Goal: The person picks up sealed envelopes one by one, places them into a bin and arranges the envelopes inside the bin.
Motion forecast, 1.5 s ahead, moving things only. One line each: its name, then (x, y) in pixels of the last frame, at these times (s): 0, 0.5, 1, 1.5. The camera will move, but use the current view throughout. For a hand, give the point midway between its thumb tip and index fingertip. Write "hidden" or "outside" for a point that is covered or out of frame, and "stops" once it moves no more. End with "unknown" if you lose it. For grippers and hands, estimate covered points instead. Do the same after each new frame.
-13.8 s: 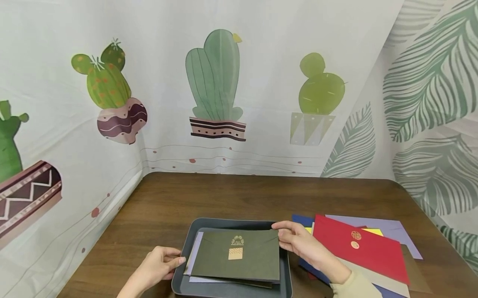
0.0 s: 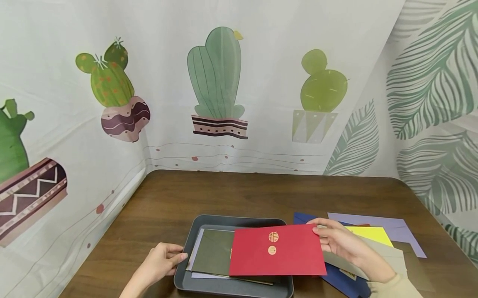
red envelope with gold emblem: (276, 251) (265, 250) (256, 250) (243, 252)
right hand: (302, 227) (292, 227) (284, 230) (272, 232)

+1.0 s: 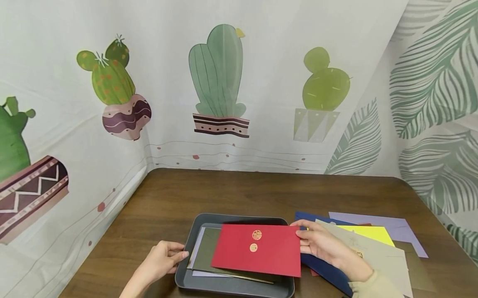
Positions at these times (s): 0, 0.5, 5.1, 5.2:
red envelope with gold emblem: (257, 249) (244, 251) (239, 252) (239, 252)
beige envelope: (372, 255) (372, 255) hidden (351, 227)
right hand: (285, 229) (273, 231) unknown

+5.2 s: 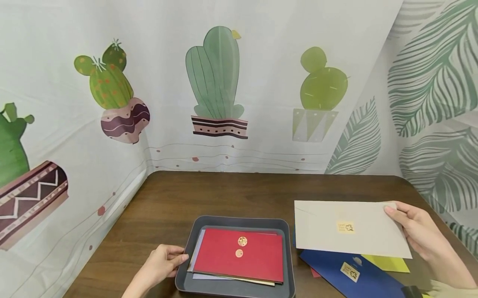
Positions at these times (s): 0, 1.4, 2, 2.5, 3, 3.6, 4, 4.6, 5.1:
beige envelope: (350, 228) (326, 231) (315, 236) (306, 241) (299, 241) (291, 243) (286, 245) (274, 246) (263, 247)
right hand: (375, 207) (350, 211) unknown

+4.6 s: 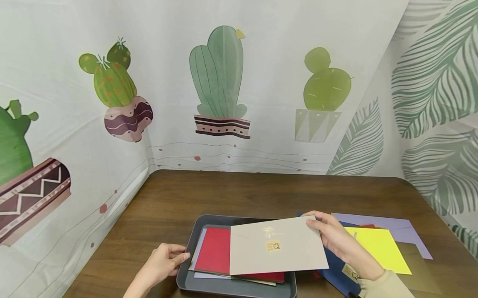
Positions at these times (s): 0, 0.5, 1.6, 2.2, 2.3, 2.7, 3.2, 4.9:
beige envelope: (276, 246) (264, 247) (240, 249) (235, 252) stops
right hand: (296, 219) (286, 222) (266, 226) (273, 219) (278, 217) (308, 212) (337, 227) (373, 286)

